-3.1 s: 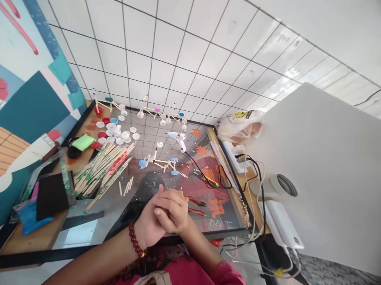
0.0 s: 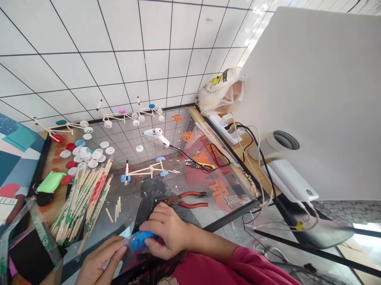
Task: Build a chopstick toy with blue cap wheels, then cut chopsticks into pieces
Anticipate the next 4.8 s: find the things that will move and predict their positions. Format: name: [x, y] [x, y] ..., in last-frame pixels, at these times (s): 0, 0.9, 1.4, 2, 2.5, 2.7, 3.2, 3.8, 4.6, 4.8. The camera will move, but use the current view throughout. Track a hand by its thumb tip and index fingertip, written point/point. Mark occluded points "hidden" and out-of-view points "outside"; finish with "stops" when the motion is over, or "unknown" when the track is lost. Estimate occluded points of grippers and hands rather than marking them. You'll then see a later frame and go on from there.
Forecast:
small plastic bag of blue clay: [139, 241] [135, 232] [139, 221] [140, 212] [139, 215] [142, 216] [139, 226] [140, 225] [142, 220] [140, 225]
left hand: [127, 252]/[132, 247] [128, 244]/[128, 245] [144, 241]/[143, 251] [143, 233]/[147, 244] [147, 229]/[144, 251] [138, 229]/[135, 250] [133, 229]/[134, 236] [141, 231]/[147, 221] [141, 228]/[149, 216] [146, 234]/[151, 223]
right hand: [144, 245]/[140, 231] [145, 234]/[140, 219] [136, 269]/[150, 238] [145, 241]/[148, 231] [152, 239]/[154, 239] [154, 233]/[160, 234] [149, 232]/[142, 207] [153, 222]/[145, 218] [153, 230]/[147, 221] [155, 227]/[147, 225]

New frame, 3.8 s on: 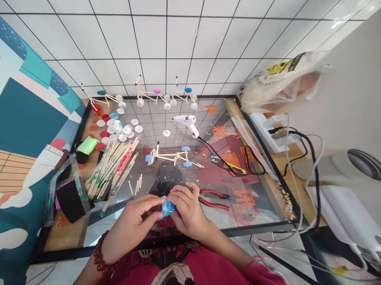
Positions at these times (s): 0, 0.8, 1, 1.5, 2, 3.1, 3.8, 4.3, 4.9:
small plastic bag of blue clay: [168, 207] [170, 206] [171, 210] [171, 206] [173, 205] [170, 208] [177, 206] [179, 207] [177, 195]
small lump of blue clay: hidden hidden hidden [161, 206] [157, 191] [166, 211] [149, 205] [164, 195] [163, 204]
left hand: [160, 211]/[167, 204] [161, 208]/[171, 200] [166, 216]/[174, 208] [164, 209]/[162, 205] [158, 194]/[159, 182] [168, 213]/[172, 210] [149, 201]/[156, 194] [167, 198]/[169, 187] [166, 205]/[173, 199]
right hand: [173, 206]/[166, 201] [173, 215]/[168, 204] [176, 212]/[169, 208] [177, 209]/[172, 208] [180, 204]/[172, 196] [172, 214]/[167, 208] [183, 201]/[176, 197] [176, 206]/[176, 203] [169, 209]/[168, 206]

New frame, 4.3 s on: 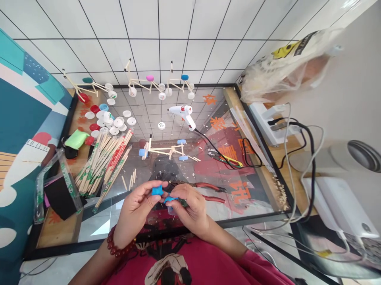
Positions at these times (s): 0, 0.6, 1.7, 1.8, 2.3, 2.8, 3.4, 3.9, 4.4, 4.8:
small plastic bag of blue clay: [171, 203] [170, 191] [164, 197] [162, 196] [164, 197] [156, 191] [159, 208] [160, 214] [167, 204] [163, 204]
small lump of blue clay: [157, 191] [156, 200] hidden hidden [154, 186] hidden hidden hidden [150, 195] [145, 195]
left hand: [160, 194]/[162, 183] [159, 200]/[167, 194] [160, 199]/[162, 189] [159, 197]/[160, 188] [160, 205]/[165, 187] [155, 200]/[157, 203] [159, 209]/[159, 204] [162, 204]/[158, 211] [152, 193]/[153, 187] [149, 197]/[148, 187]
right hand: [169, 202]/[169, 199] [162, 205]/[161, 202] [166, 204]/[166, 203] [165, 203]/[163, 202] [167, 200]/[167, 199] [167, 206]/[163, 210] [169, 206]/[169, 211] [165, 208]/[167, 213] [176, 198]/[178, 201] [172, 200]/[175, 205]

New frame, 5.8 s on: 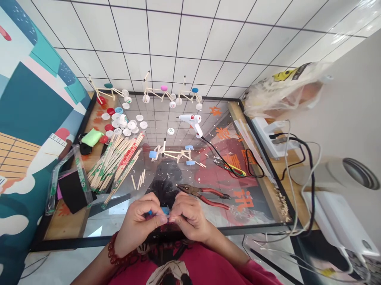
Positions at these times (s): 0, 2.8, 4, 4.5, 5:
small plastic bag of blue clay: [165, 212] [70, 169] stops
short chopstick piece: [202, 165] [202, 165] [201, 162] [195, 148] [187, 152]

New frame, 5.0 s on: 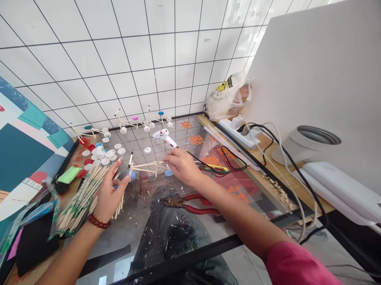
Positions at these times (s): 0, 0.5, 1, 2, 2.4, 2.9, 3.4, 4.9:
short chopstick piece: [160, 162] [162, 162] [162, 163] [161, 162] [158, 159] [160, 158] [164, 160] [169, 159]
right hand: [167, 160]/[162, 162] [165, 160]/[160, 162] [165, 161]/[160, 163] [162, 160]/[157, 162] [157, 158]/[153, 160] [159, 157]/[155, 159] [165, 160]/[162, 161] [172, 158]/[168, 162]

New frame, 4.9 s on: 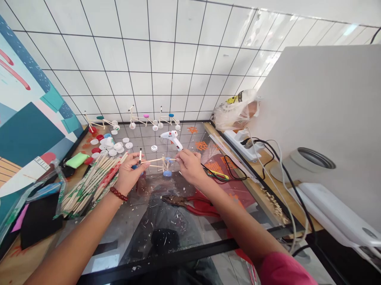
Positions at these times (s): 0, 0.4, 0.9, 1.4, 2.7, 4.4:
short chopstick piece: [173, 159] [188, 168] hidden hidden hidden hidden
right hand: [178, 159]/[175, 161] [194, 167]/[192, 169] [179, 170]/[182, 170] [166, 168]/[168, 167] [166, 167]/[164, 163] [169, 171]/[167, 160]

